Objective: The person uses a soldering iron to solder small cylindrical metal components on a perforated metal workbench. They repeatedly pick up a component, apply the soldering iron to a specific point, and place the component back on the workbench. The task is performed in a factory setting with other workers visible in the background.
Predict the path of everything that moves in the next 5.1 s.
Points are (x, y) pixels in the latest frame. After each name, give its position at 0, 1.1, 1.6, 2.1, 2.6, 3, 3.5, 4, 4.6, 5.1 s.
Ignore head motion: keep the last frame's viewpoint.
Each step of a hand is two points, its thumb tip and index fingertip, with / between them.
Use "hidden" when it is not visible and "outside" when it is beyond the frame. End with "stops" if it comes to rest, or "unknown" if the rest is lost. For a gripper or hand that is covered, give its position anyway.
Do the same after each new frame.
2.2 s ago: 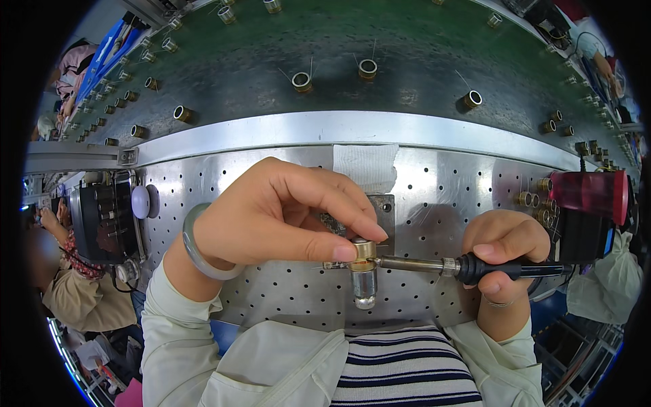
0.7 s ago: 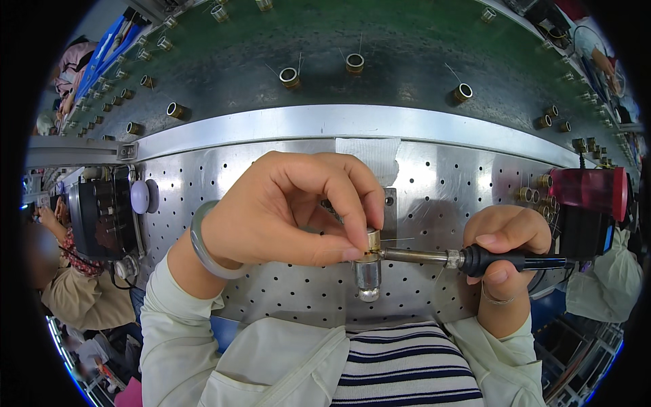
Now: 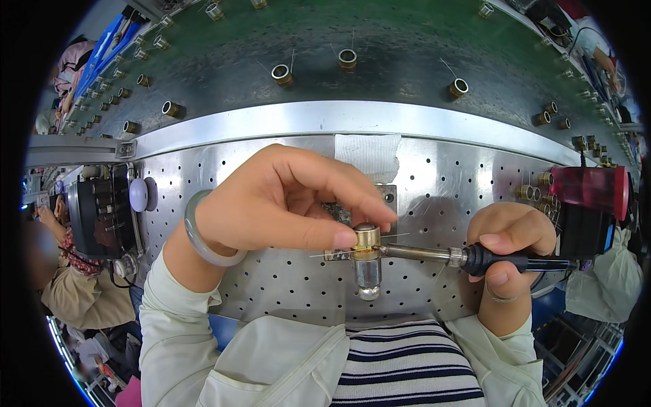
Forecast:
black-handled soldering iron: (474, 259) (495, 239) (497, 231) (500, 226) (504, 225) (502, 224) (504, 232) (475, 260) stops
small brass cylindrical component: (366, 240) (172, 54) (150, 71) stops
small brass cylindrical component: (347, 59) (347, 59) (347, 59) (347, 59) (347, 59) (347, 59) (363, 203) (370, 241) stops
left hand: (350, 245)/(378, 217) (183, 58)/(178, 39) (238, 110)/(281, 96) (310, 165)/(330, 124) (303, 127)/(299, 104) (309, 89)/(300, 55) (338, 205)/(364, 178) (353, 245)/(378, 209) (352, 259)/(353, 240) (352, 259)/(353, 242)
right hand: (474, 279)/(490, 240) (514, 246)/(511, 221) (516, 234)/(513, 215) (520, 227)/(514, 212) (521, 226)/(518, 211) (519, 223)/(516, 209) (521, 234)/(519, 215) (479, 273)/(489, 243) stops

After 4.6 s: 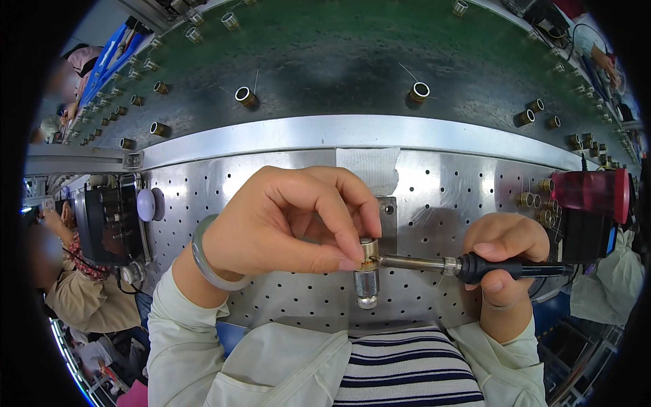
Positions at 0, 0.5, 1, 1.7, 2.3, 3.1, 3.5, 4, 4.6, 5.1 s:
black-handled soldering iron: (470, 268) (469, 268) (469, 266) (478, 264) (472, 268) (471, 270) (481, 265) (472, 266) (467, 268) (486, 254)
small brass cylindrical component: (367, 252) (369, 252) (366, 252) (364, 252) (368, 251) (368, 255) (366, 254) (366, 252) (364, 252) (355, 215)
left hand: (351, 270)/(352, 252) (351, 270)/(352, 254) (349, 263)/(378, 231) (344, 263)/(372, 225) (353, 275)/(354, 253) (349, 259)/(377, 231) (350, 269)/(378, 231) (349, 270)/(372, 229) (350, 268)/(376, 227) (341, 230)/(365, 194)
right hand: (470, 285)/(485, 251) (471, 283)/(483, 250) (471, 282)/(483, 251) (489, 275)/(496, 243) (476, 288)/(487, 249) (471, 288)/(485, 253) (488, 276)/(497, 246) (475, 285)/(486, 248) (469, 285)/(481, 251) (500, 264)/(505, 238)

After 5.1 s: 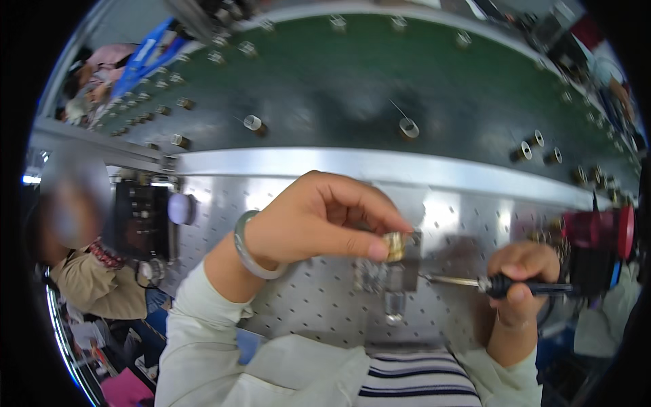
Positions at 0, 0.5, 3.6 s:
black-handled soldering iron: (497, 286) (497, 277) (487, 300)
small brass cylindrical component: (394, 246) (201, 97) (201, 97)
small brass cylindrical component: (522, 152) (522, 152) (398, 280)
left hand: (377, 257)/(400, 227) (210, 94)/(201, 75) (378, 294)/(387, 277)
right hand: (509, 295)/(515, 272) (505, 282)/(511, 263) (489, 317)/(503, 285)

